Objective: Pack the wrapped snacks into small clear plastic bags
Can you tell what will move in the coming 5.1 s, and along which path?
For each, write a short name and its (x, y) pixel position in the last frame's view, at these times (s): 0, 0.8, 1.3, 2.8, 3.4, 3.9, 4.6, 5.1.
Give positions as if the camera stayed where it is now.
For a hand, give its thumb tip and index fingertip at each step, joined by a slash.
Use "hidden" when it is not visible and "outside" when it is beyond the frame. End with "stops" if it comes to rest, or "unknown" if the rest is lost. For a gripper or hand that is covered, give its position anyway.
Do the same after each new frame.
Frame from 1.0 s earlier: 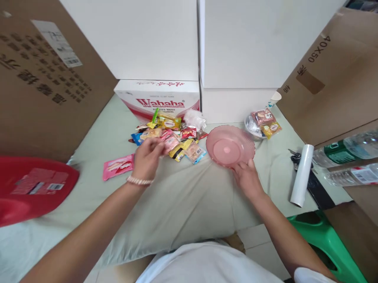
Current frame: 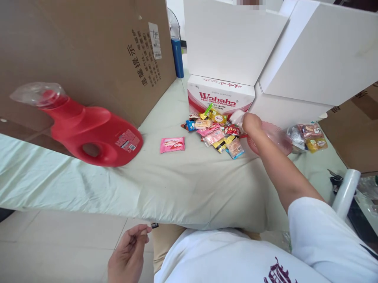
small clear plastic bag: hidden (235, 177) (242, 186) (223, 184) (231, 183) (232, 187) (239, 170) (232, 180)
left hand: (147, 230)/(146, 227) (235, 181)/(233, 184) (222, 187)/(218, 182) (185, 173)/(190, 171) (223, 179)/(223, 182) (217, 181)/(217, 184) (239, 182)/(236, 182) (201, 173)/(196, 177)
right hand: (241, 120)/(242, 121) (236, 185)/(234, 180) (244, 179)/(245, 184) (249, 184)/(250, 184) (242, 189)/(242, 190) (243, 177)/(242, 183) (240, 175)/(238, 180) (263, 179)/(260, 184)

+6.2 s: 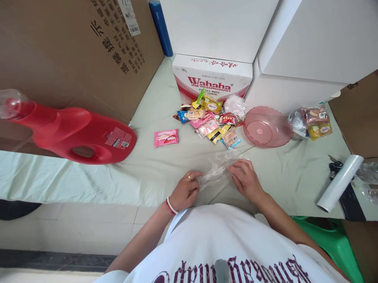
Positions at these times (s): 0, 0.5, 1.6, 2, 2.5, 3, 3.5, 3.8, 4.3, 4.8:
small clear plastic bag: (217, 171) (215, 175) (220, 177) (218, 179) stops
pink wafer packet: (202, 120) (202, 120) (202, 120) (202, 120) (202, 120) (202, 120) (202, 120) (193, 125) (165, 125) (168, 130)
pale pink snack packet: (208, 127) (208, 127) (208, 127) (208, 127) (204, 130) (217, 135) stops
left hand: (196, 191)/(199, 196) (215, 183)/(206, 164) (209, 173)/(211, 168) (204, 197)/(201, 168) stops
right hand: (234, 174)/(224, 168) (225, 171)/(219, 172) (235, 170)/(226, 164) (238, 166)/(237, 157) (208, 135)/(202, 123) (201, 122)/(197, 121) unknown

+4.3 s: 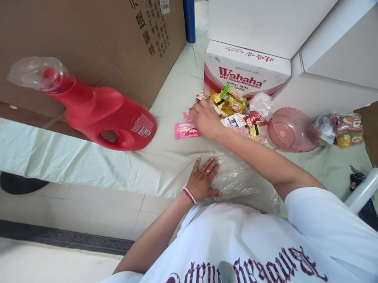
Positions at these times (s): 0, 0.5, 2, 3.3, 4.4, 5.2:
small clear plastic bag: (242, 179) (242, 179) (242, 179) (242, 179) (244, 169) (244, 172)
pink wafer packet: (187, 130) (185, 128) (221, 150) (237, 173) (242, 174) (237, 176)
pink wafer packet: (188, 116) (189, 121) (225, 140) (235, 166) (243, 164) (240, 166)
left hand: (222, 195)/(220, 164) (222, 195)/(220, 164) (221, 193)/(220, 165) (216, 187)/(217, 159) (215, 166)/(216, 166) (216, 164)/(217, 164)
right hand: (191, 115)/(193, 117) (189, 133)/(183, 116) (227, 151)/(223, 142) (241, 181)/(235, 162) (260, 157)/(257, 157) (244, 177)/(236, 175)

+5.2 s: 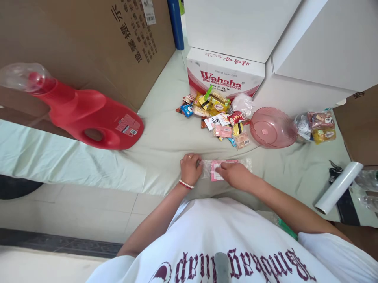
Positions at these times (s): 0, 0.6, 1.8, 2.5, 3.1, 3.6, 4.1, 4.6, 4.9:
small clear plastic bag: (224, 168) (226, 172) (222, 169) (222, 163) (252, 157) (257, 147) (262, 136) (267, 125) (267, 125)
pink wafer packet: (220, 173) (224, 172) (220, 174) (220, 162) (251, 161) (256, 150) (262, 139) (267, 127) (267, 127)
pink wafer packet: (223, 164) (225, 165) (221, 162) (221, 157) (250, 151) (255, 141) (260, 131) (266, 121) (266, 121)
small clear plastic bag: hidden hidden hidden hidden hidden hidden hidden (235, 149) (221, 166)
left hand: (200, 162)/(201, 162) (204, 174)/(200, 176) (223, 171)/(216, 159) (221, 164)/(218, 166) (215, 165)/(213, 157) (185, 176)/(181, 171) (189, 180)/(192, 179) (208, 169)/(211, 167) (225, 167)/(222, 166)
right hand: (225, 173)/(218, 172) (223, 184)/(213, 178) (228, 169)/(221, 161) (226, 178)/(224, 163) (257, 158)/(257, 148) unknown

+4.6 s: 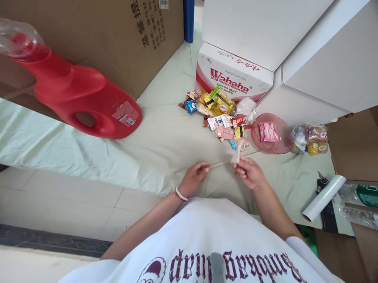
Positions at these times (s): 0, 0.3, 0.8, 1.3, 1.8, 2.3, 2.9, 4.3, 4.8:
small clear plastic bag: (238, 153) (221, 168) (217, 163) (228, 171) (222, 175) (220, 175) (228, 172) (225, 169) (220, 170)
left hand: (208, 169)/(210, 168) (226, 169)/(221, 168) (221, 172)/(218, 170) (222, 178)/(217, 185) (216, 173)/(210, 179) (194, 172)/(188, 178) (229, 176)/(221, 164) (212, 182)/(220, 177) (204, 157)/(208, 152)
right hand: (237, 159)/(238, 161) (227, 173)/(226, 175) (226, 170)/(227, 173) (250, 161)/(249, 161) (229, 173)/(230, 176) (245, 172)/(245, 174) (234, 179)/(235, 181) (237, 157)/(241, 154) (242, 160)/(243, 161)

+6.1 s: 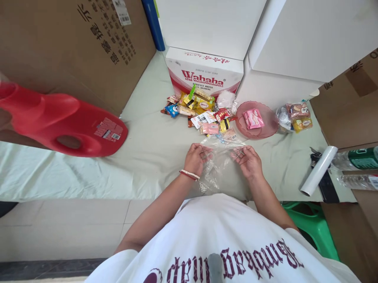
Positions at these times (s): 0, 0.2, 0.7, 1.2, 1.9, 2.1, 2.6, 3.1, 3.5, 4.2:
small clear plastic bag: (220, 161) (215, 163) (210, 161) (209, 163) (210, 166) stops
yellow wrapped cake: (204, 105) (204, 105) (204, 105) (204, 105) (204, 105) (204, 105) (204, 105) (202, 104) (208, 168) (209, 175)
pale pink snack packet: (210, 128) (210, 128) (210, 128) (210, 128) (210, 128) (210, 128) (212, 143) stops
left hand: (203, 146)/(202, 148) (188, 143)/(187, 144) (198, 171)/(198, 164) (172, 178)/(180, 180) (195, 175)/(196, 161) (196, 179)/(196, 162) (195, 182)/(195, 165) (197, 185)/(195, 165) (196, 185)/(193, 165) (182, 205)/(194, 192)
right hand: (242, 147)/(244, 150) (240, 144)/(243, 146) (230, 153)/(238, 146) (237, 163)/(237, 158) (244, 167)/(240, 164) (218, 136)/(214, 129) (214, 147)/(209, 138) (207, 109)/(208, 103) (213, 178)/(213, 178) (219, 194)/(216, 175)

